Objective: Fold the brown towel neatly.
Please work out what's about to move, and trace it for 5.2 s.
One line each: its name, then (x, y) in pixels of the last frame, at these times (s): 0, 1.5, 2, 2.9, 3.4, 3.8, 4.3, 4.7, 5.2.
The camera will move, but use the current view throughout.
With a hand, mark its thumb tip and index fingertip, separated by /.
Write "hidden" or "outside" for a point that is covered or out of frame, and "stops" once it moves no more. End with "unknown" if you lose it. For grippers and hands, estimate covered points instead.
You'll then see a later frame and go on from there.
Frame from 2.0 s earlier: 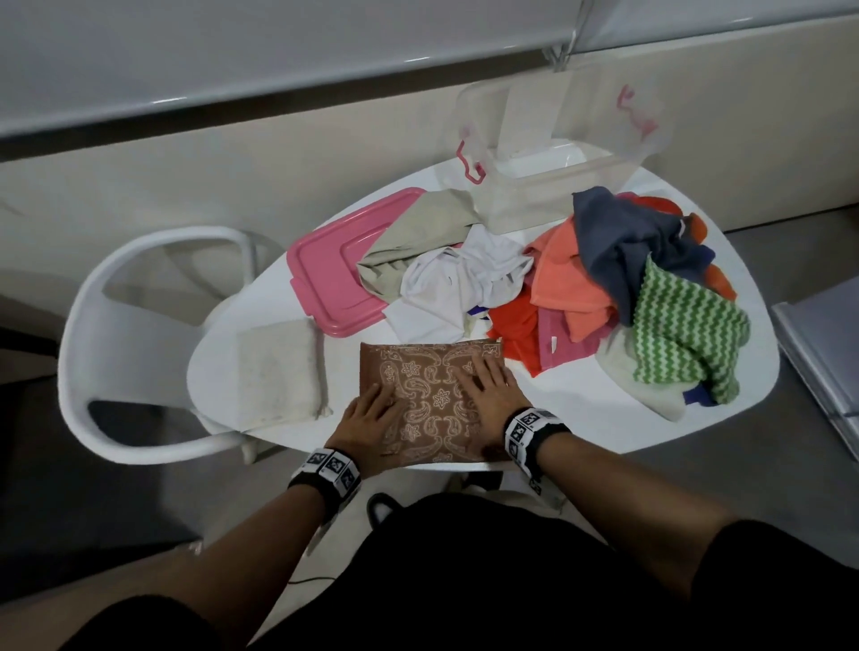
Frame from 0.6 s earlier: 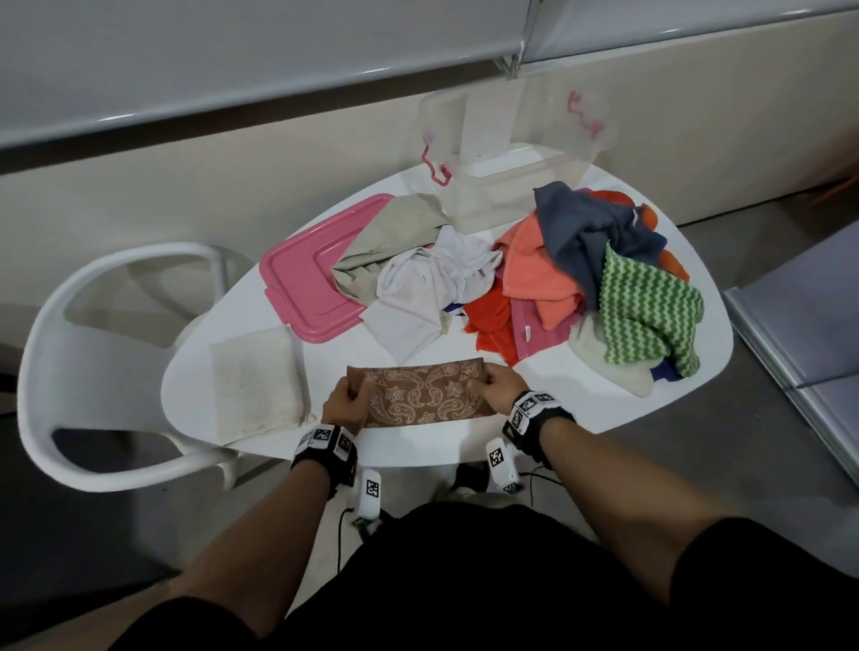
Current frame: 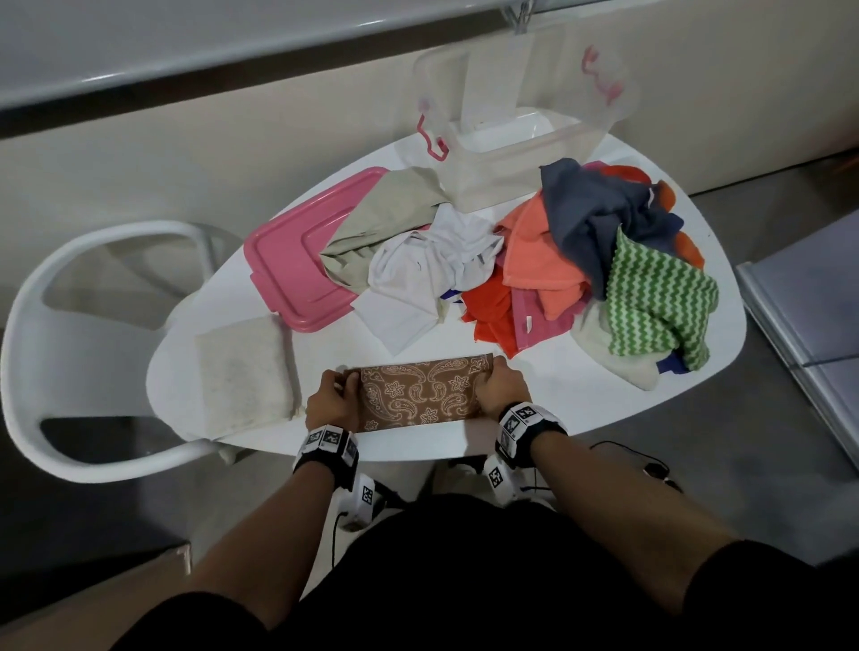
brown paisley towel: (420, 392) (430, 411) (467, 388) (478, 386) (465, 395) (470, 397) (449, 378) (384, 391) (309, 360)
left hand: (353, 374)/(344, 382) (385, 425)/(371, 402) (431, 388)/(443, 374) (463, 379)/(444, 389) (449, 394)/(423, 391) (462, 396)/(435, 372) (439, 378)/(439, 360) (365, 371)/(353, 385) (278, 364)/(256, 332)
right hand: (486, 373)/(493, 365) (436, 468)/(414, 406) (441, 417)/(447, 406) (487, 395)/(492, 404) (479, 401)/(495, 411) (487, 404)/(502, 404) (464, 352)/(463, 365) (393, 397)/(399, 384) (335, 366)/(331, 327)

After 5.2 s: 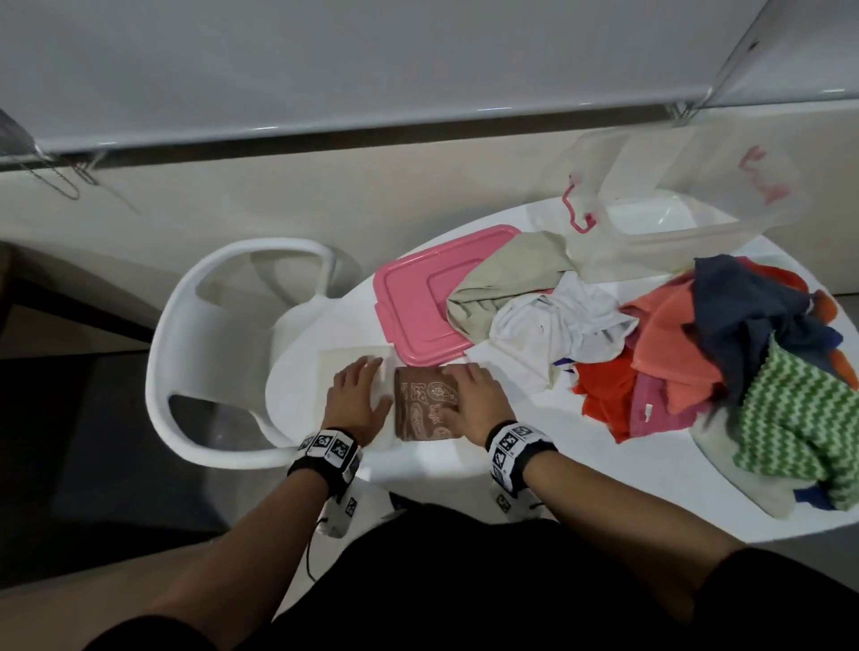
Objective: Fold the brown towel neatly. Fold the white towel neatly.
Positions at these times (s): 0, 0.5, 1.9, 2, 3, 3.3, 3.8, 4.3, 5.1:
brown paisley towel: (428, 401) (390, 396) (413, 412) stops
white towel: (553, 329) (553, 329) (549, 352) (553, 354) (638, 369) (650, 352) (645, 345) (755, 340) (600, 380)
folded cream towel: (354, 392) (325, 397) (334, 403) stops
left hand: (393, 397)/(376, 361) (349, 417)/(341, 375) (502, 395)/(495, 366) (519, 400)/(500, 371) (630, 371)/(618, 315) (678, 340)/(625, 333) (714, 275)/(670, 296) (614, 388)/(582, 365) (442, 352)/(426, 339)
right hand: (444, 411)/(447, 372) (396, 422)/(385, 380) (556, 446)/(533, 425) (559, 453)/(540, 433) (640, 329)/(675, 375) (728, 298)/(775, 343) (744, 322)/(727, 329) outside (794, 367)/(842, 393)

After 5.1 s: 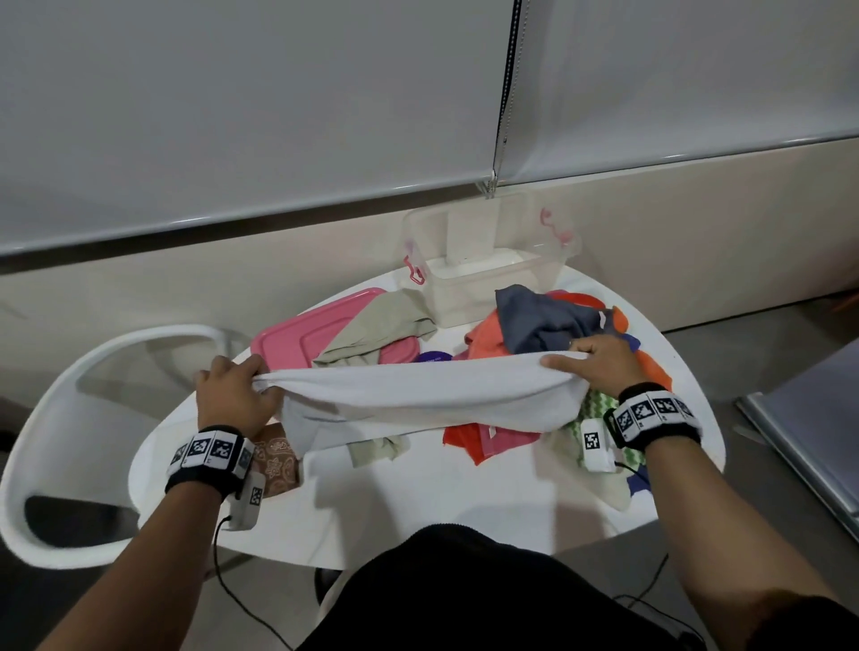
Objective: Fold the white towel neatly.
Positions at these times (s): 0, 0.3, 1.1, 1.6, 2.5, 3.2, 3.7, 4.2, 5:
white towel: (423, 399) (442, 401) (436, 399) (432, 417) (428, 388) (465, 402) (428, 390) (472, 404) (454, 402)
left hand: (273, 392)/(266, 386) (294, 406)/(273, 405) (273, 404)/(291, 390) (283, 437)/(270, 436) (251, 388)/(242, 387) (342, 494)/(343, 474) (272, 387)/(259, 384) (351, 439)/(319, 439) (307, 413)/(292, 407)
right hand: (540, 355)/(586, 372) (570, 328)/(619, 353) (576, 372)/(578, 363) (573, 381)/(581, 384) (583, 331)/(584, 323) (597, 324)/(600, 325) (595, 327)/(609, 333) (623, 327)/(629, 328) (612, 321)/(603, 322)

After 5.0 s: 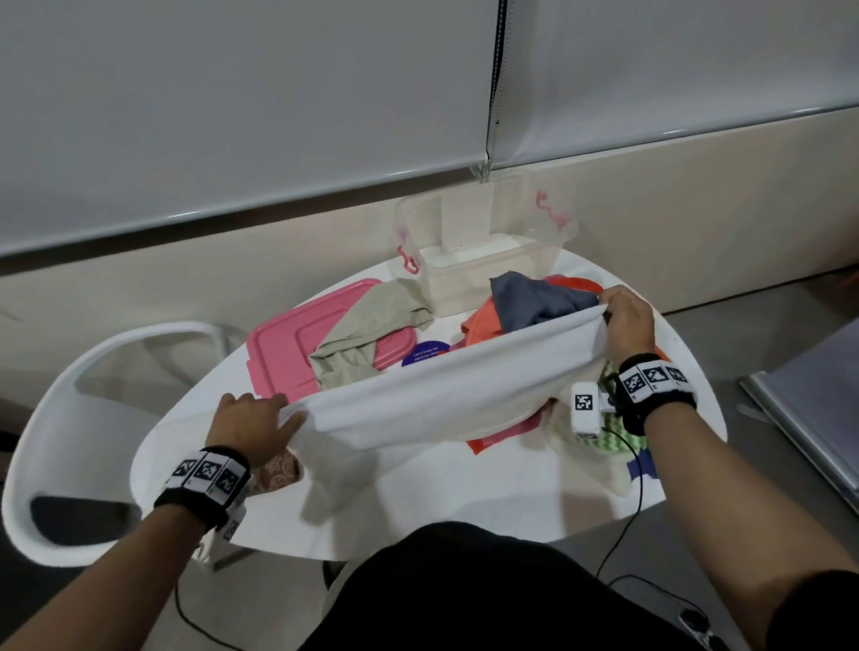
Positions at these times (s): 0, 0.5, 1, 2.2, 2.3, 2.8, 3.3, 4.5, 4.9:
white towel: (450, 393) (425, 383) (401, 476) (400, 469) (401, 470) (383, 468) (386, 471) (400, 466) (408, 446)
left hand: (303, 409)/(287, 403) (267, 399)/(246, 398) (263, 439)/(261, 417) (276, 432)/(267, 444) (272, 428)/(264, 440) (339, 421)/(335, 419) (373, 443)/(391, 426) (396, 490)/(402, 427) (349, 435)/(348, 415)
right hand: (609, 306)/(600, 308) (598, 320)/(584, 325) (589, 376)/(585, 388) (529, 397)/(538, 411) (530, 398)/(537, 408) (436, 411)/(435, 416) (392, 426)/(387, 436) (398, 395)/(412, 420) (486, 345)/(479, 344)

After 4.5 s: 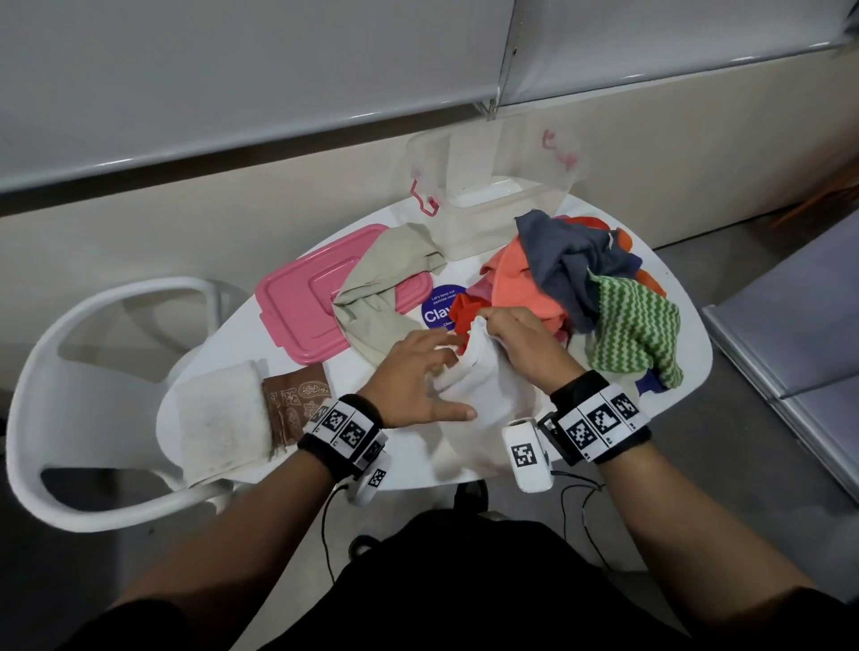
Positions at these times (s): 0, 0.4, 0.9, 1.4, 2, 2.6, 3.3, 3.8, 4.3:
white towel: (481, 389) (482, 371) (467, 379) (455, 418) (459, 416) (459, 404) (455, 414) (448, 425) (505, 386)
left hand: (475, 412)/(464, 359) (423, 367)/(417, 349) (393, 339)/(405, 328) (402, 465)/(408, 463) (402, 430)/(410, 424) (404, 376)/(400, 371) (415, 411)/(382, 415) (388, 410)/(371, 417) (392, 405)/(389, 410)
right hand: (484, 322)/(495, 345) (561, 271)/(540, 274) (526, 335)/(543, 324) (524, 460)/(534, 457) (521, 442)/(532, 433) (526, 392)/(533, 390) (511, 403)/(534, 399) (504, 419)/(518, 402) (555, 344)/(565, 323)

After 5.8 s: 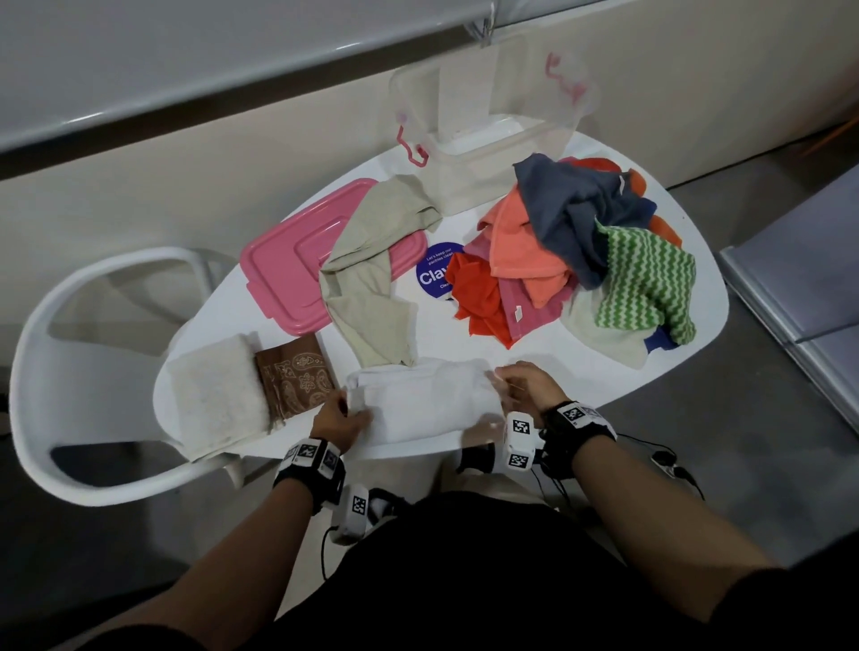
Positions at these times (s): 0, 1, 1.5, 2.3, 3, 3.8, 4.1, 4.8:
white towel: (425, 400) (409, 409) (426, 411) (432, 390) (421, 391) (448, 389) (459, 390) (471, 387)
left hand: (374, 413)/(353, 405) (374, 408)/(366, 411) (382, 401)/(365, 409) (413, 374)/(424, 360) (367, 371)/(365, 363) (436, 388)/(420, 369) (425, 389)/(430, 379) (463, 407)/(446, 354)
right hand: (491, 375)/(508, 374) (443, 398)/(451, 402) (490, 406)/(503, 406) (483, 374)/(482, 351) (466, 391)/(468, 376) (473, 346)/(450, 373) (469, 397)/(470, 374) (498, 391)/(510, 372)

